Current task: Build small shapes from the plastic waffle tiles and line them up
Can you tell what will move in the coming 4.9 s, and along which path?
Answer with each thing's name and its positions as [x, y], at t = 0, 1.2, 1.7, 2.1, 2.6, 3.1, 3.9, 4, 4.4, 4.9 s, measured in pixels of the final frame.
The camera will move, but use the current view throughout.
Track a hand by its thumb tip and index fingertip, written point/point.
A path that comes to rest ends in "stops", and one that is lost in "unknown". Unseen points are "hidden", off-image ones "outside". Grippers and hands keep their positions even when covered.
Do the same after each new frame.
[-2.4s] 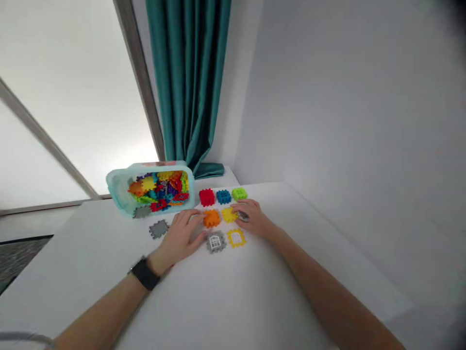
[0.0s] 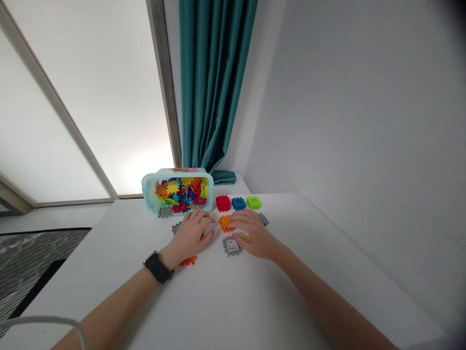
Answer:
gray waffle tile with white window: hidden [163, 269] [166, 250] [172, 254] [176, 250] [179, 249] [175, 254] [176, 250] [177, 253] [180, 247]
left hand: [212, 231]/[215, 226] [161, 287]/[165, 259] [167, 262]/[164, 246] [174, 263]/[170, 246] [172, 263]/[173, 242] [173, 264]/[173, 238] [168, 252]/[175, 248] [168, 249]/[174, 246] [172, 251]/[178, 238] [175, 260]/[173, 239]
right hand: [234, 235]/[226, 232] [184, 259]/[172, 254] [187, 252]/[178, 244] [177, 256]/[179, 242] [178, 254]/[182, 239] [182, 250]/[185, 239] [183, 252]/[176, 255] [186, 251]/[177, 253] [185, 255]/[182, 240] [183, 250]/[187, 237]

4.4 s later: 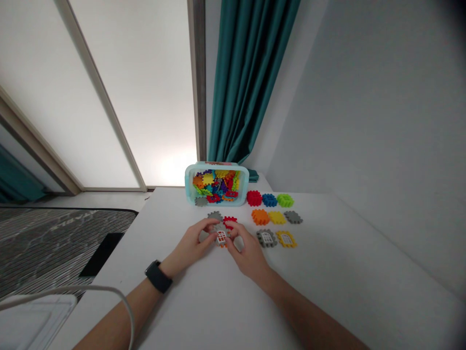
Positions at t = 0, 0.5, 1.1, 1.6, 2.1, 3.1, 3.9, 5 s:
gray waffle tile with white window: [221, 236] [223, 231] [221, 231] [221, 232] [223, 238] [223, 234] [223, 234] [269, 235]
left hand: [216, 234]/[220, 224] [218, 242]/[218, 223] [216, 241]/[217, 222] [218, 243]/[218, 225] [220, 238]/[217, 246] [218, 236]/[219, 234] [219, 242]/[219, 234] [237, 245]/[239, 242]
right hand: [228, 239]/[225, 226] [227, 234]/[229, 224] [232, 239]/[222, 230] [231, 240]/[223, 234] [227, 235]/[225, 240] [231, 239]/[223, 236] [228, 244]/[220, 230] [275, 242]/[269, 234]

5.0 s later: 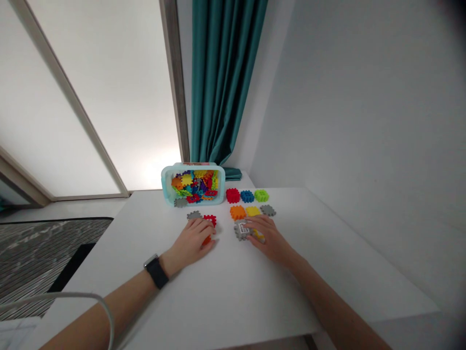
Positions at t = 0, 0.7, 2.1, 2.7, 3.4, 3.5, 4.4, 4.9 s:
left hand: [214, 242]/[215, 238] [239, 241]/[236, 230] [239, 241]/[236, 233] [239, 242]/[236, 233] [239, 242]/[236, 233] [239, 242]/[237, 232] [239, 241]/[237, 231] [239, 236]/[234, 225]

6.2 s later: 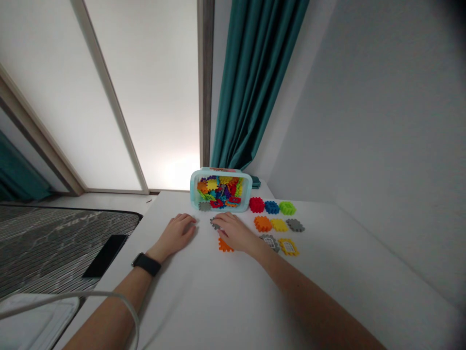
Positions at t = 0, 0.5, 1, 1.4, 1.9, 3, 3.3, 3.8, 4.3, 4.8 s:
lime green window tile: hidden hidden hidden hidden hidden [206, 224] [206, 228] [208, 230] [218, 234] [217, 236]
solid orange waffle tile: [226, 244] [226, 244] [226, 244] [226, 244] [226, 261] [226, 261] [225, 254] stops
solid gray waffle tile: [205, 206] [203, 211] [205, 223] [202, 226] hidden [200, 238] [207, 243] stops
solid gray waffle tile: [215, 223] [215, 223] [215, 223] [215, 223] [215, 223] [215, 223] [215, 240] stops
red window tile: [227, 228] [227, 228] [227, 228] [227, 228] [231, 244] [232, 247] [233, 246] [240, 244] stops
red window tile: [217, 204] [213, 207] [214, 217] stops
red window tile: hidden hidden hidden [229, 207] [229, 222] [228, 218] stops
orange window tile: hidden [230, 205] [227, 214] [226, 217] hidden [228, 231] [229, 228] [232, 227] stops
left hand: [195, 228]/[197, 226] [193, 226]/[197, 220] [203, 236]/[207, 228] [201, 232]/[207, 219] [212, 224]/[216, 213] [205, 241]/[209, 226] [206, 240]/[209, 230] [209, 237]/[208, 226] [216, 245]/[220, 230] [216, 245]/[218, 234]
right hand: [220, 231]/[211, 226] [210, 222]/[207, 214] [227, 219]/[223, 209] [225, 228]/[221, 221] [228, 244]/[221, 235] [225, 260]/[222, 235] [225, 246]/[220, 233] [227, 247]/[220, 233] [231, 242]/[224, 232] [226, 247]/[219, 237]

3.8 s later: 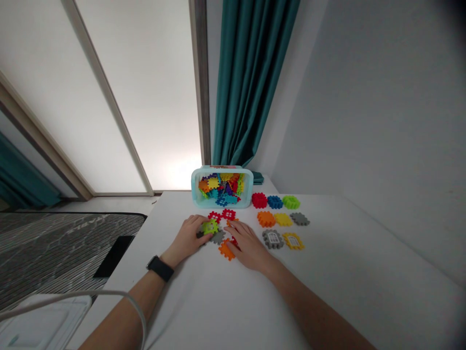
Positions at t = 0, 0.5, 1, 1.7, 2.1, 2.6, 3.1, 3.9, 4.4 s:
lime green window tile: [211, 227] [220, 230] [219, 233] [220, 231] [221, 237] [224, 234] [226, 240] [222, 234] [223, 233]
left hand: [212, 234]/[211, 223] [219, 241]/[222, 227] [219, 242]/[220, 230] [215, 242]/[216, 223] [217, 243]/[223, 233] [216, 241]/[221, 228] [218, 250]/[223, 231] [218, 245]/[219, 227] [217, 244]/[217, 226]
right hand: [231, 243]/[223, 230] [234, 238]/[226, 228] [229, 243]/[221, 234] [232, 241]/[223, 234] [233, 239]/[225, 238] [235, 235]/[228, 227] [234, 235]/[229, 232] [230, 245]/[223, 236] [234, 243]/[224, 235]

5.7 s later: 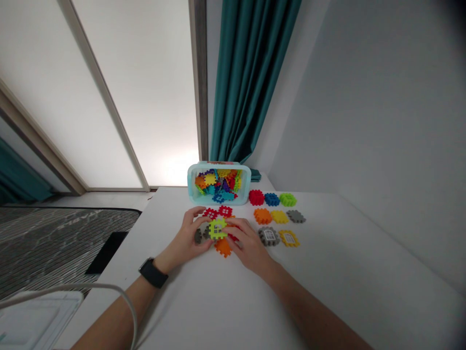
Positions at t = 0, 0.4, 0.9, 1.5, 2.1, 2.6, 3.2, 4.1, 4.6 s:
lime green window tile: [218, 228] [223, 228] [223, 231] [223, 232] [219, 230] [220, 230] [226, 227] [282, 211] [293, 196]
left hand: [210, 240]/[213, 223] [213, 231]/[214, 233] [216, 233]/[215, 237] [216, 236]/[218, 234] [216, 240]/[214, 225] [216, 241]/[215, 224] [221, 236]/[220, 218] [271, 222]/[271, 206] [253, 216]/[256, 209]
right hand: [229, 237]/[221, 234] [231, 228]/[229, 225] [229, 228]/[225, 226] [229, 233]/[225, 232] [230, 237]/[222, 237] [226, 239]/[221, 233] [234, 234]/[224, 229] [290, 219]/[282, 212] [302, 204]/[297, 195]

